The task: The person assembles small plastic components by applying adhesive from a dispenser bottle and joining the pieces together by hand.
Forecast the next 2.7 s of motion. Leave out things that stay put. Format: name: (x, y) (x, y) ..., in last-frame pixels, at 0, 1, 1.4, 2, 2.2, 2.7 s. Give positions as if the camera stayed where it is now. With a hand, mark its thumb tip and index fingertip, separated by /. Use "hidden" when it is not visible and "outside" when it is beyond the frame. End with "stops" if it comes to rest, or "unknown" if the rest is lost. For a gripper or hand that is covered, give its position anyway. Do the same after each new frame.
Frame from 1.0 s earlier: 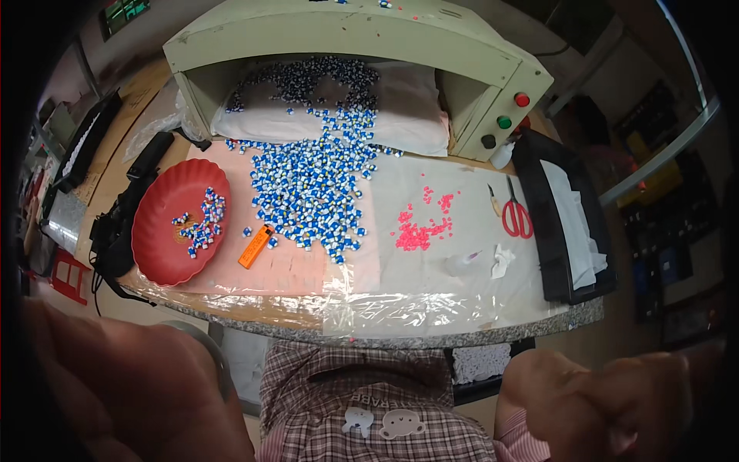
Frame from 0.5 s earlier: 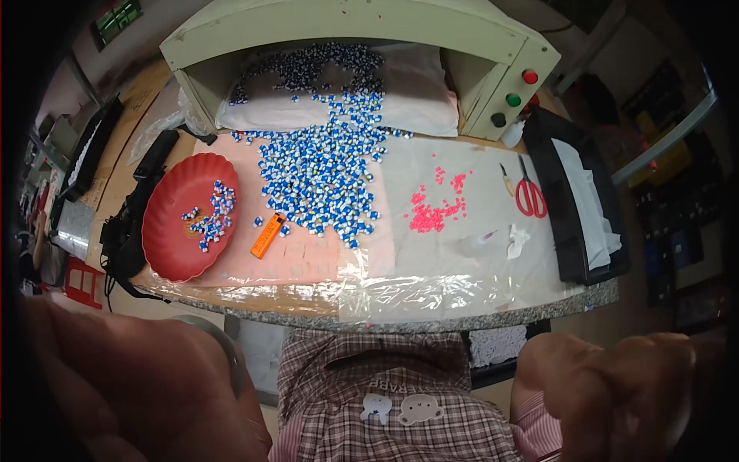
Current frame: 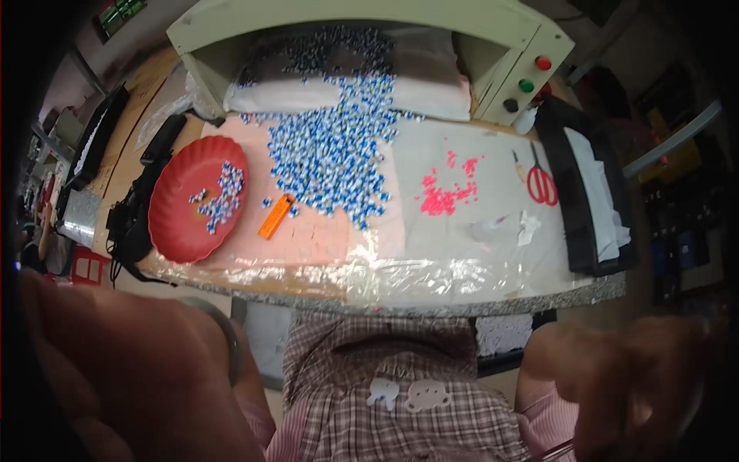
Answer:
right hand: (668, 414)/(655, 370) (603, 219)/(567, 144) unknown

